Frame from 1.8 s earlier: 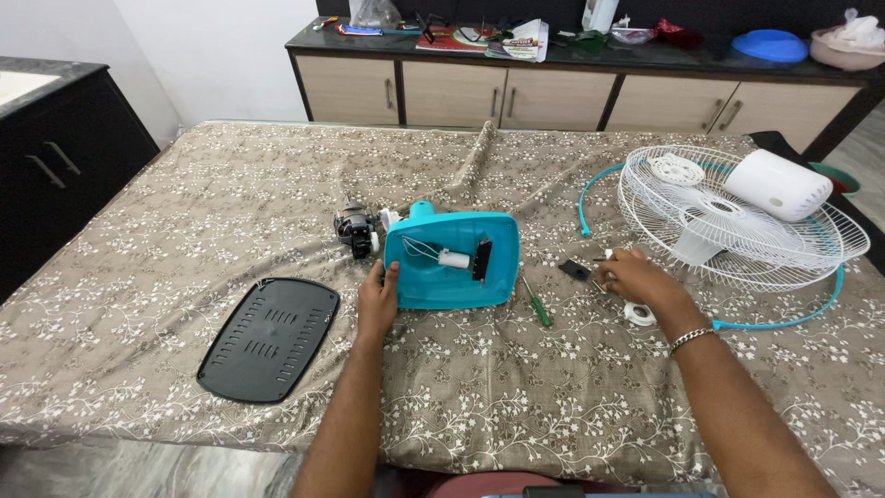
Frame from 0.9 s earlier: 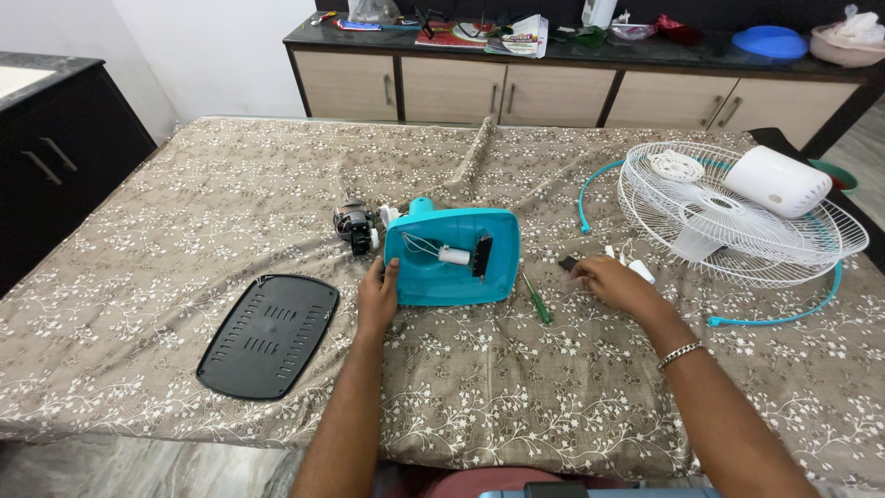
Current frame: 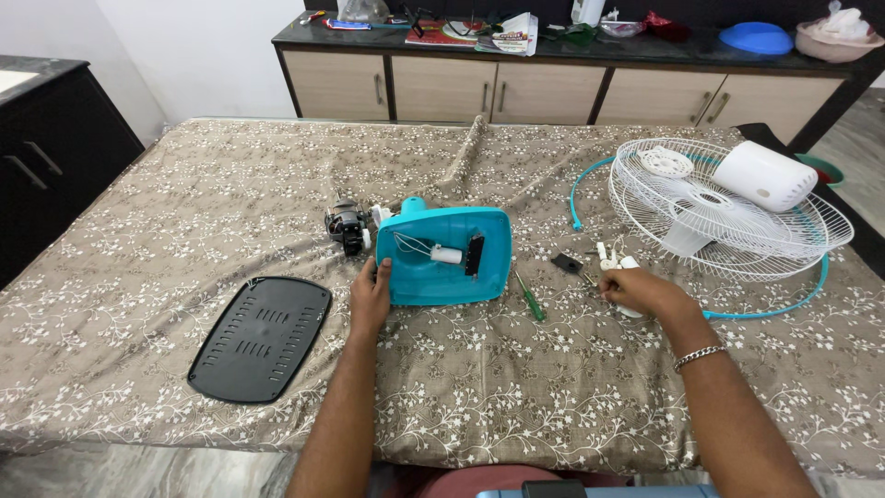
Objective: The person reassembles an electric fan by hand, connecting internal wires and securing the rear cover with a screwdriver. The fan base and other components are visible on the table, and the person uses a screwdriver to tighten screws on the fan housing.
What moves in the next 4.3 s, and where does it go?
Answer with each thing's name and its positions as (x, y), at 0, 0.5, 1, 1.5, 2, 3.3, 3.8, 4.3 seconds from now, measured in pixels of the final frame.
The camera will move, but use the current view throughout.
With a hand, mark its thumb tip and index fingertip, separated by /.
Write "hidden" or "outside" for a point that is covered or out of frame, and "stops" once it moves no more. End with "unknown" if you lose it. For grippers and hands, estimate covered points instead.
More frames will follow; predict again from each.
green-handled screwdriver: (530, 296) (530, 296) (530, 296) (530, 296) (530, 296) (476, 254) (460, 273) (452, 265)
left hand: (387, 259)/(389, 264) (387, 258)/(389, 267) (387, 259)/(389, 267) (386, 259)/(388, 266) (387, 258)/(388, 269) (432, 271)/(432, 245) (438, 260)/(433, 246) (436, 256)/(435, 247)
right hand: (606, 297)/(606, 296) (573, 285)/(575, 278) (570, 269)/(573, 260) (548, 290)/(547, 283) (567, 280)/(575, 275) (470, 259)/(473, 247) (447, 279)/(460, 265) (446, 281)/(448, 259)

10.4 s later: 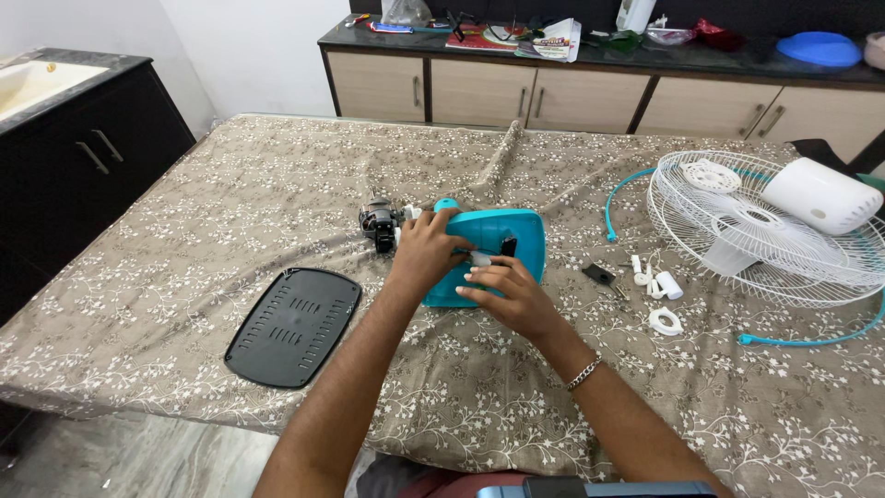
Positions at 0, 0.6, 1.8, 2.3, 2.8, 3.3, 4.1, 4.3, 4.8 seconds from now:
green-handled screwdriver: (473, 266) (491, 301) (511, 330) stops
left hand: (463, 262)/(467, 249) (475, 260)/(468, 252) (514, 306)/(496, 297) (442, 269)/(436, 283) (390, 261)/(398, 272) (339, 314)/(330, 307) (349, 313)/(336, 316) (348, 313)/(334, 314) (415, 283)/(401, 278)
right hand: (474, 300)/(461, 291) (481, 310)/(475, 287) (541, 294)/(534, 291) (604, 296)/(606, 290) (589, 286)/(596, 283) (452, 332)/(458, 325) (411, 338)/(412, 332) (412, 338)/(413, 332) (450, 271)/(431, 278)

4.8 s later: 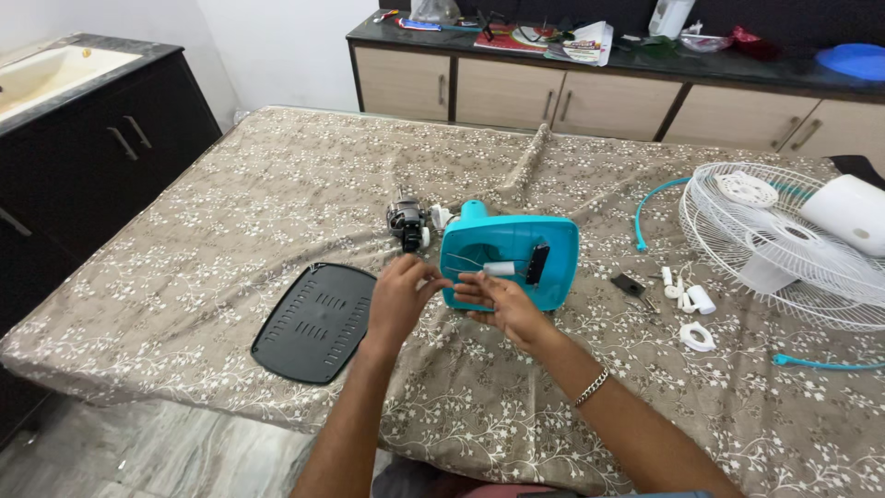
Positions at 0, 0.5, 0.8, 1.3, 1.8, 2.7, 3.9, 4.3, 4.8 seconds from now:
green-handled screwdriver: (539, 336) (539, 336) (540, 328) (541, 315) (535, 291) (544, 349) stops
left hand: (448, 284)/(433, 278) (556, 296)/(549, 283) (547, 342)/(552, 335) (538, 329)/(537, 319) (545, 294)/(543, 283) (482, 272)/(486, 262) (494, 285)/(496, 264) stops
right hand: (482, 274)/(461, 279) (577, 283)/(563, 277) (594, 284)/(581, 275) (591, 282)/(580, 277) (549, 288)/(549, 292) (554, 305)/(546, 298) (514, 273)/(508, 269) stops

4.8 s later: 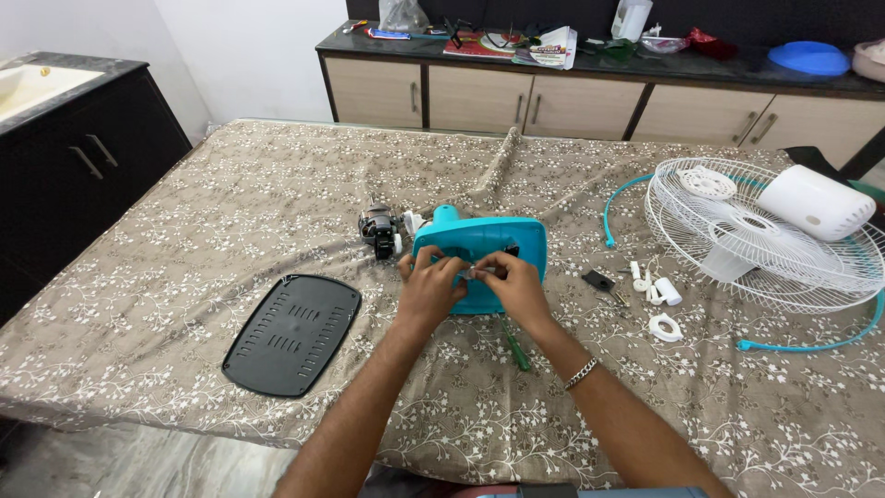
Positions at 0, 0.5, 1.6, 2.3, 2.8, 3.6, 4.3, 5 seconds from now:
green-handled screwdriver: (516, 349) (516, 349) (516, 349) (520, 347) (515, 314) (490, 274) (486, 285) (477, 280)
left hand: (462, 290)/(463, 269) (453, 279)/(460, 253) (465, 275)/(471, 261) stops
right hand: (478, 273)/(478, 269) (476, 266)/(477, 261) (480, 259)/(494, 259) (508, 346)/(525, 340) (521, 322)/(517, 313) (493, 282)/(497, 268) (477, 296)/(495, 283) (480, 300)/(463, 291)

